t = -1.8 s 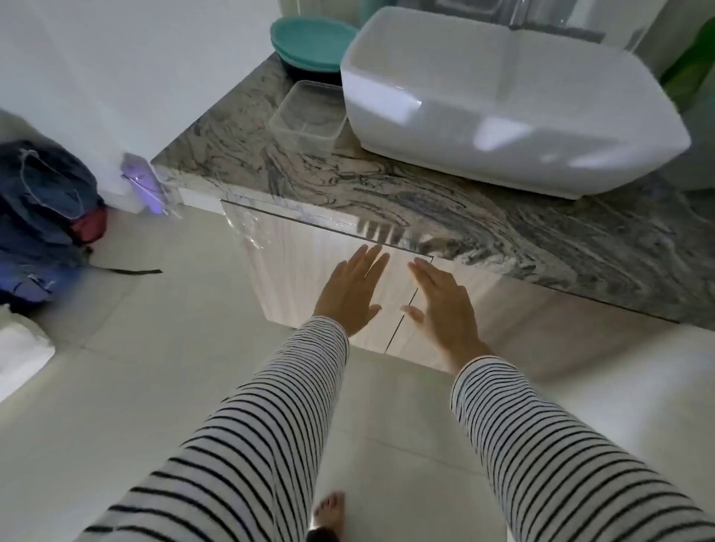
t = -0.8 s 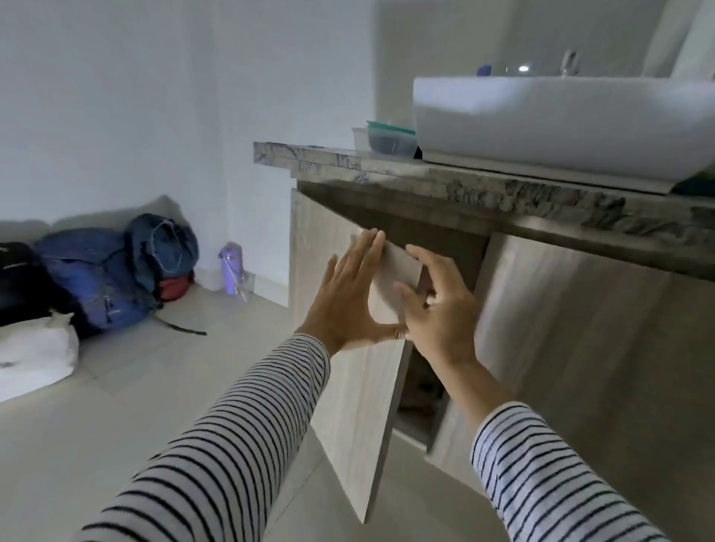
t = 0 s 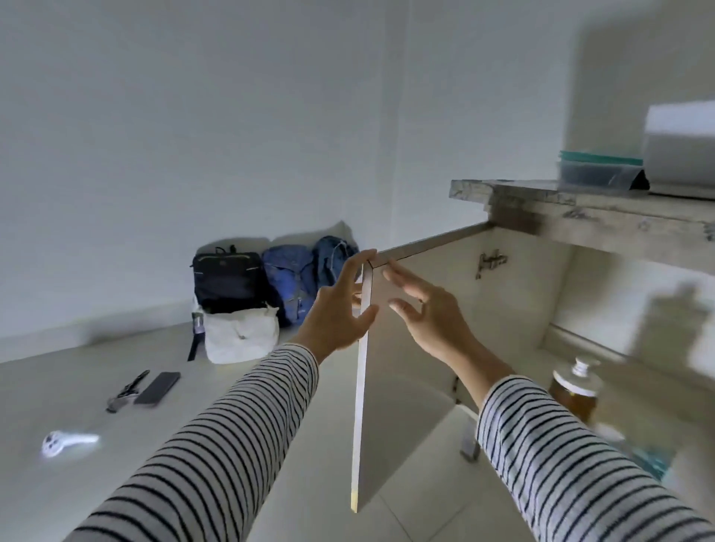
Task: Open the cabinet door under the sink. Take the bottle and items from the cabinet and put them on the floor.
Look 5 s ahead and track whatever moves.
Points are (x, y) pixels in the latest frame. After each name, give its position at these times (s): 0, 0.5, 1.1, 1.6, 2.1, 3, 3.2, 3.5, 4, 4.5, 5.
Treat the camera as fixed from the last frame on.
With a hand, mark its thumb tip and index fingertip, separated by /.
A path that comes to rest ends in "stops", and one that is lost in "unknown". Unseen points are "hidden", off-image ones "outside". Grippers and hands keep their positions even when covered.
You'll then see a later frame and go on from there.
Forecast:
wooden cabinet door: (419, 352) (432, 315) stops
wooden cabinet door: (695, 475) (695, 475) (695, 475) outside outside outside hidden hidden hidden hidden hidden
left hand: (380, 306)/(375, 249) (344, 321)/(341, 286) (547, 343)/(535, 314) outside outside unknown
right hand: (388, 298)/(383, 262) (364, 314)/(367, 286) (657, 360)/(670, 340) outside outside unknown

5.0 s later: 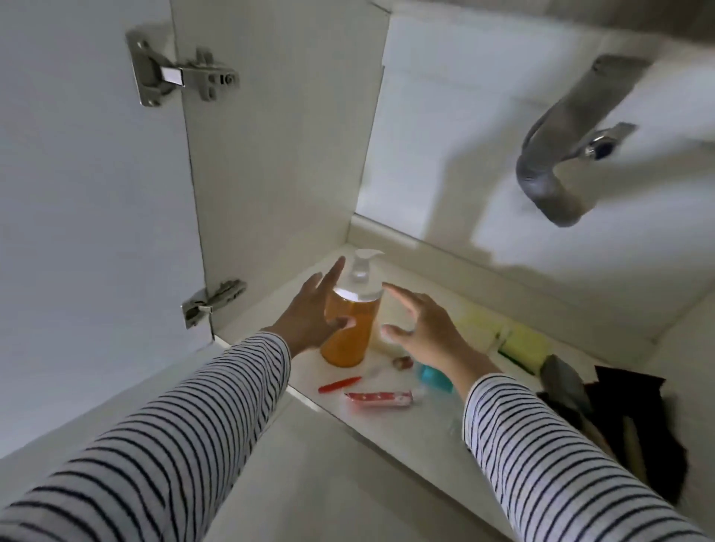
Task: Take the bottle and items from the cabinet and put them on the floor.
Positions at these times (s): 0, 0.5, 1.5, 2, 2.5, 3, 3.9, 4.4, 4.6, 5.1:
large amber pump bottle: (351, 320) (344, 316) (187, 436) (198, 435) stops
square white pump bottle: (385, 336) (385, 336) (385, 336) (385, 336) (385, 336) (385, 336) (391, 328) (338, 316) (244, 352) (97, 504)
left hand: (353, 319)/(342, 255) (344, 297)/(339, 265) (190, 416)/(191, 376) (197, 427)/(198, 392) (181, 436)/(173, 411) (277, 353)/(266, 328) (392, 304)/(391, 289) (334, 303)/(331, 280) (237, 334)/(233, 317) (103, 499)/(97, 478)
right hand: (380, 326)/(383, 281) (344, 306)/(356, 270) (188, 424)/(213, 392) (194, 438)/(215, 408) (214, 436)/(223, 411) (318, 363)/(332, 344) (389, 311)/(403, 291) (337, 312)/(341, 276) (247, 344)/(246, 304) (109, 492)/(105, 468)

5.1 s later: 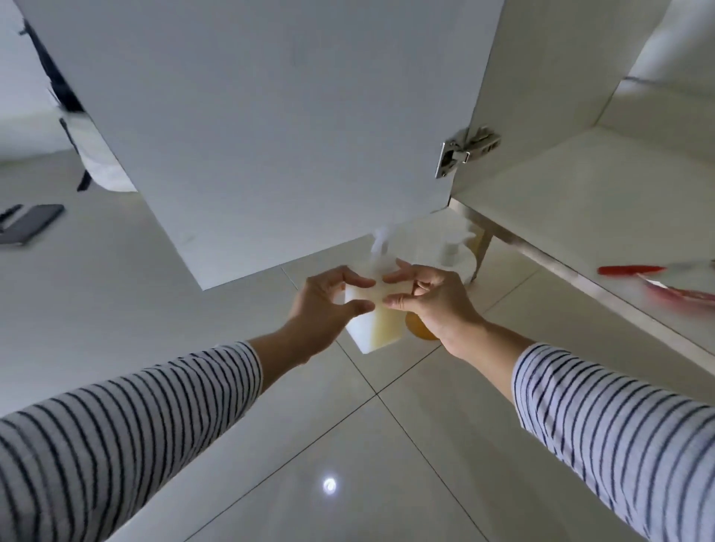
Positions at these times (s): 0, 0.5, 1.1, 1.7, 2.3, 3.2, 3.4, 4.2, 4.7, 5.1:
square white pump bottle: (375, 310) (378, 328) (381, 319) stops
red toothbrush: (659, 268) (659, 268) (659, 268) (659, 268) (683, 260) (649, 300) (615, 300) (429, 360) (432, 373) (432, 373)
red and white toothpaste tube: (681, 294) (681, 294) (681, 294) (681, 294) (705, 287) (663, 317) (610, 326) (429, 387) (437, 386) (437, 386)
left hand: (381, 307)/(376, 286) (377, 339)/(377, 326) (379, 344)/(364, 314) (591, 240)/(550, 219) (650, 265)/(670, 255) (622, 315)/(641, 294) (573, 317)/(593, 300) (410, 368)/(419, 359) (432, 381)/(428, 369) (575, 297)/(561, 271)
right hand: (380, 305)/(384, 279) (383, 337)/(385, 322) (404, 345)/(405, 310) (615, 254)/(634, 237) (693, 268)/outside (636, 320)/(667, 301) (582, 328)/(610, 309) (416, 389)/(433, 373) (461, 401)/(466, 381) (644, 312)/(655, 303)

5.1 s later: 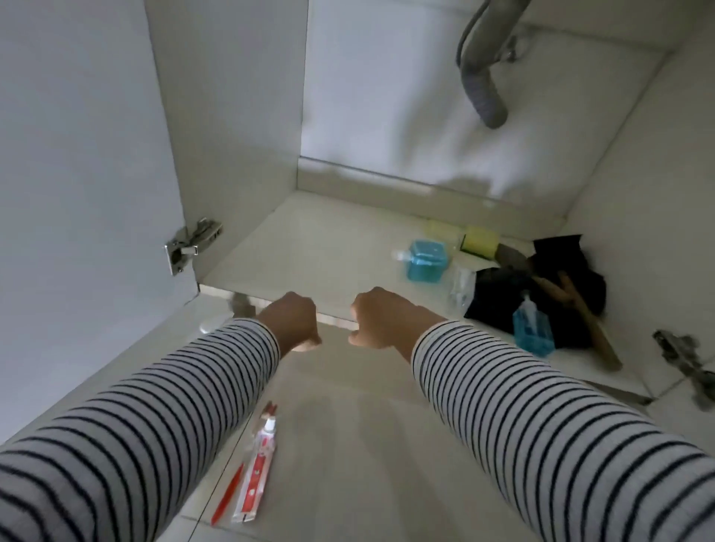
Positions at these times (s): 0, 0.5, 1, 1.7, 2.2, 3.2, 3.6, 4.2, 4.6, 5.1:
square blue soap bottle: (426, 262) (429, 258) (415, 258) (360, 256) (114, 353) outside outside outside stops
square yellow soap bottle: (442, 237) (442, 237) (442, 247) (410, 228) (190, 297) outside outside (126, 539) stops
left hand: (321, 334)/(307, 317) (447, 266)/(421, 245) (428, 240)/(407, 238) (377, 259)/(347, 204) (160, 356)/(59, 282) outside outside outside (166, 372)/(119, 376) (424, 231)/(385, 222)
right hand: (356, 329)/(360, 318) (462, 245)/(469, 214) (426, 232)/(425, 212) (401, 226)/(405, 173) (169, 295)/(134, 207) outside/(82, 536) (152, 533)/(55, 541) (129, 528)/(152, 504) (255, 331)/(286, 319) (457, 229)/(466, 228)

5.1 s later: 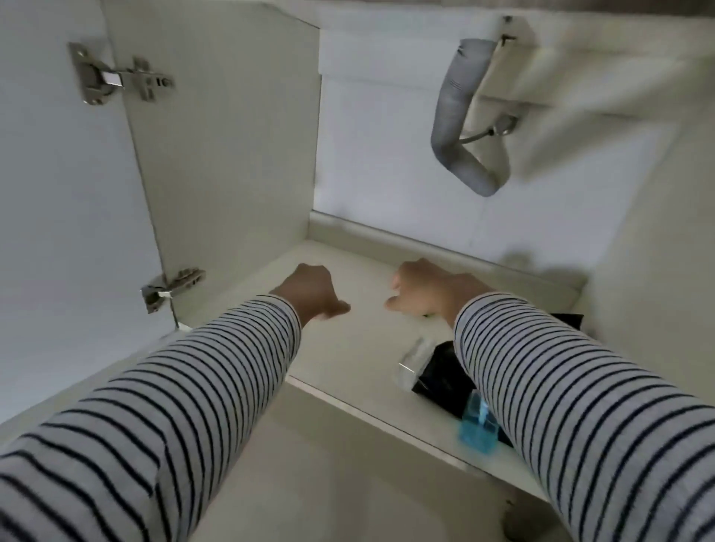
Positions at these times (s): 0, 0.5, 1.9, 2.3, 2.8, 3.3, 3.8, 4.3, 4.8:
small clear pump bottle: (414, 363) (414, 363) (36, 365) outside outside outside outside stops
slim blue pump bottle: (479, 422) (479, 422) (172, 353) outside outside outside outside stops
left hand: (352, 302)/(324, 288) (439, 355)/(435, 329) (76, 369)/(46, 342) outside outside outside outside outside (274, 304)/(249, 294)
right hand: (385, 304)/(400, 302) (453, 382)/(474, 362) (149, 347)/(142, 297) outside outside outside outside outside (336, 301)/(349, 299)

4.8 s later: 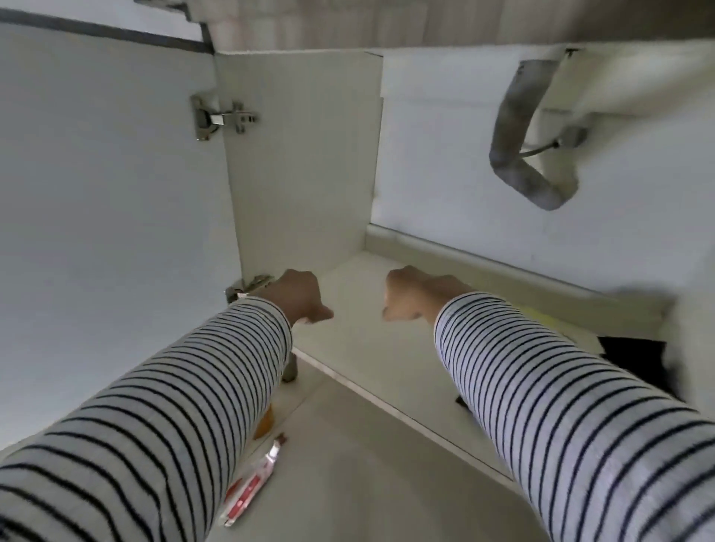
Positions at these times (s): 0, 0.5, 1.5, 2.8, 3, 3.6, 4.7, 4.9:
yellow and green sponge: (476, 314) (476, 314) (481, 311) (408, 291) (349, 295) (117, 496) outside outside
yellow and green sponge: hidden (517, 315) (514, 320) (445, 301) (388, 298) (183, 454) outside outside
left hand: (334, 308)/(313, 297) (465, 315)/(454, 285) (485, 330)/(488, 298) (419, 315)/(407, 276) (367, 317)/(346, 278) (169, 503)/(108, 473) outside (157, 520)/(126, 525)
right hand: (390, 308)/(402, 307) (494, 317)/(515, 290) (497, 333)/(523, 315) (437, 321)/(442, 298) (383, 318)/(385, 294) (190, 481)/(181, 453) outside/(199, 523) (211, 491)/(219, 468)

